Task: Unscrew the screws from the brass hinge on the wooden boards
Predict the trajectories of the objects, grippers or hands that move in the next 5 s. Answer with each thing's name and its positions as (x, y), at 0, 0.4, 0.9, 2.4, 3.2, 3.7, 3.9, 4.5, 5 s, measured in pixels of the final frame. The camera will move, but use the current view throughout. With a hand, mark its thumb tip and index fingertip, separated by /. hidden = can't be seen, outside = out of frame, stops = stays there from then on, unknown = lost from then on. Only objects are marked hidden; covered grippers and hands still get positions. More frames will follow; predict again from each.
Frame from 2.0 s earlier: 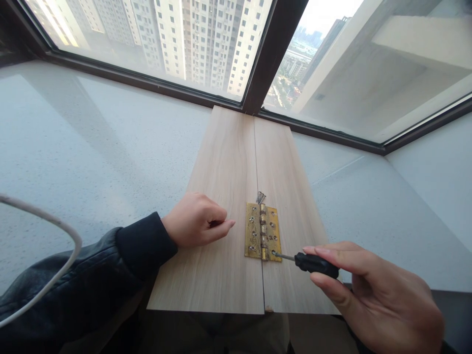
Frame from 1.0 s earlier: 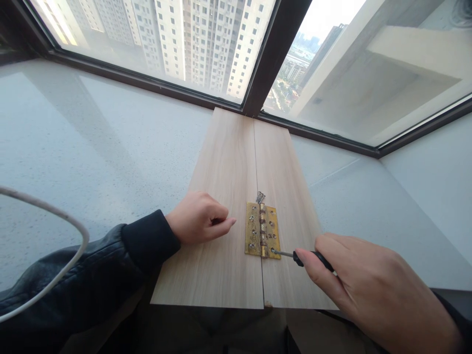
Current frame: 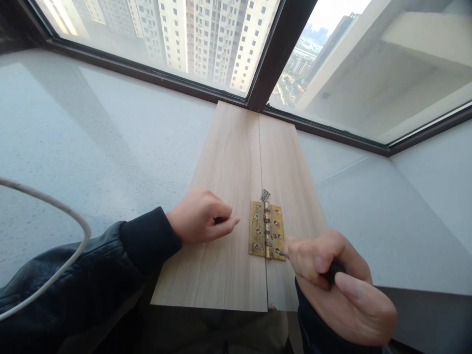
black-handled screwdriver: (321, 268) (312, 271) (319, 283) (312, 273) (315, 262) (315, 258) (328, 261) (321, 269) (334, 268)
right hand: (332, 268)/(320, 277) (344, 284)/(328, 264) (338, 298)/(329, 291) (335, 292)/(334, 274) (365, 270)/(321, 250) (354, 270)/(322, 251) (364, 254)/(327, 248) (359, 252)/(332, 248) (383, 268)/(364, 271)

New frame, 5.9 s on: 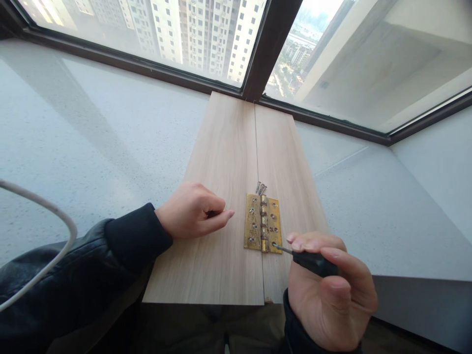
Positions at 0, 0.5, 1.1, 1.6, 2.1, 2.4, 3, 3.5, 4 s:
black-handled screwdriver: (306, 260) (309, 263) (308, 256) (310, 258) (321, 265) (336, 274) (301, 255) (288, 257) (295, 258)
right hand: (339, 280)/(327, 257) (352, 282)/(330, 263) (343, 272)/(319, 252) (354, 271)/(319, 249) (357, 274)/(320, 258) (373, 276)/(316, 273) (278, 243)/(289, 262) (288, 255)/(283, 259) (280, 249)/(282, 256)

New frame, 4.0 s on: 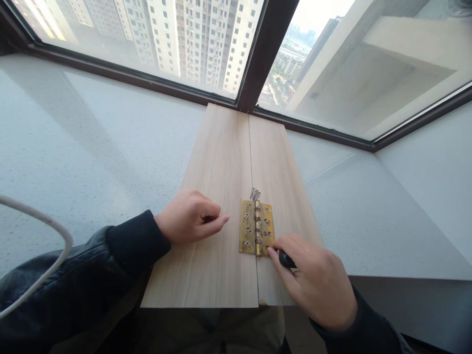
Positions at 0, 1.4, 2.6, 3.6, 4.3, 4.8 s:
black-handled screwdriver: (287, 260) (268, 182) (271, 182) (269, 180) (272, 180) (291, 187)
small silver screw: (268, 248) (252, 191) stops
right hand: (273, 252)/(275, 259) (252, 186)/(253, 188) (258, 186)/(257, 189) (253, 184)/(254, 187) (256, 183)/(258, 187) (267, 179)/(270, 189)

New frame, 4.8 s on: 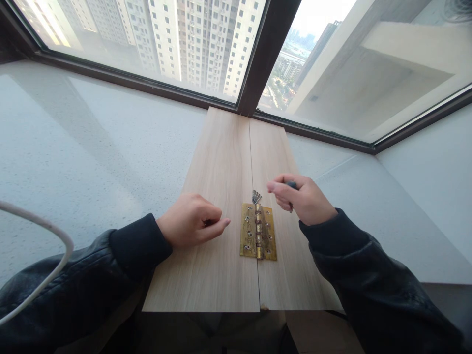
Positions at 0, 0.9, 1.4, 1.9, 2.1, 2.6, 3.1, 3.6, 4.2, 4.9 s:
black-handled screwdriver: (291, 191) (273, 197) (259, 203) (263, 203) (264, 201) (258, 202) (261, 192) (256, 200) (258, 200) (259, 197)
right hand: (267, 183)/(270, 193) (274, 176)/(273, 192) (265, 198)/(268, 197) (269, 200)/(271, 192) (276, 196)/(261, 191) (264, 203)/(263, 197) (274, 175)/(260, 188) (263, 200)/(257, 191) (267, 197)/(263, 195) (270, 191)/(260, 190)

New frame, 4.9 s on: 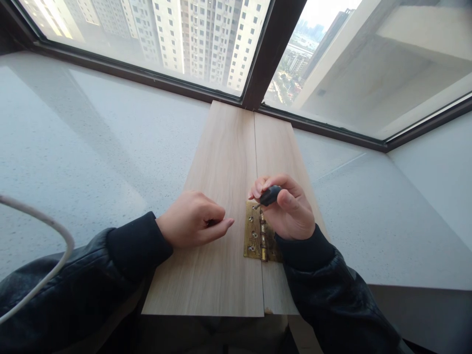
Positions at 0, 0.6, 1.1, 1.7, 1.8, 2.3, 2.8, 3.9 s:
black-handled screwdriver: (267, 198) (267, 197) (269, 197) (271, 196) (272, 195) (267, 193) (272, 197) (268, 208)
right hand: (279, 191)/(268, 189) (284, 185)/(265, 188) (288, 185)/(267, 194) (291, 181)/(273, 190) (292, 176)/(270, 183) (284, 178)/(268, 184) (291, 183)/(270, 191) (251, 206)/(264, 213)

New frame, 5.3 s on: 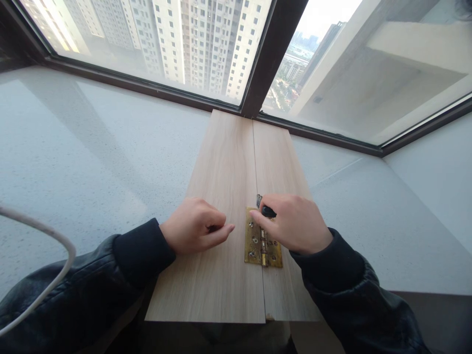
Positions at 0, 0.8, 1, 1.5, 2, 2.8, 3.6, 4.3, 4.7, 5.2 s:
black-handled screwdriver: (268, 210) (269, 212) (267, 217) (287, 194) (270, 190) (272, 189) (278, 211) (271, 214) (273, 213) (269, 210)
small silver screw: (251, 211) (252, 211) (254, 211) (264, 194) (254, 198) (257, 200) hidden hidden hidden hidden
right hand: (254, 210)/(267, 216) (255, 209)/(265, 216) (259, 212)/(260, 215) (270, 194)/(263, 195) (260, 192)/(253, 194) (259, 191)/(258, 192) (290, 203)/(287, 205) (284, 199)/(271, 204) (281, 205)/(279, 208) (284, 196)/(269, 196)

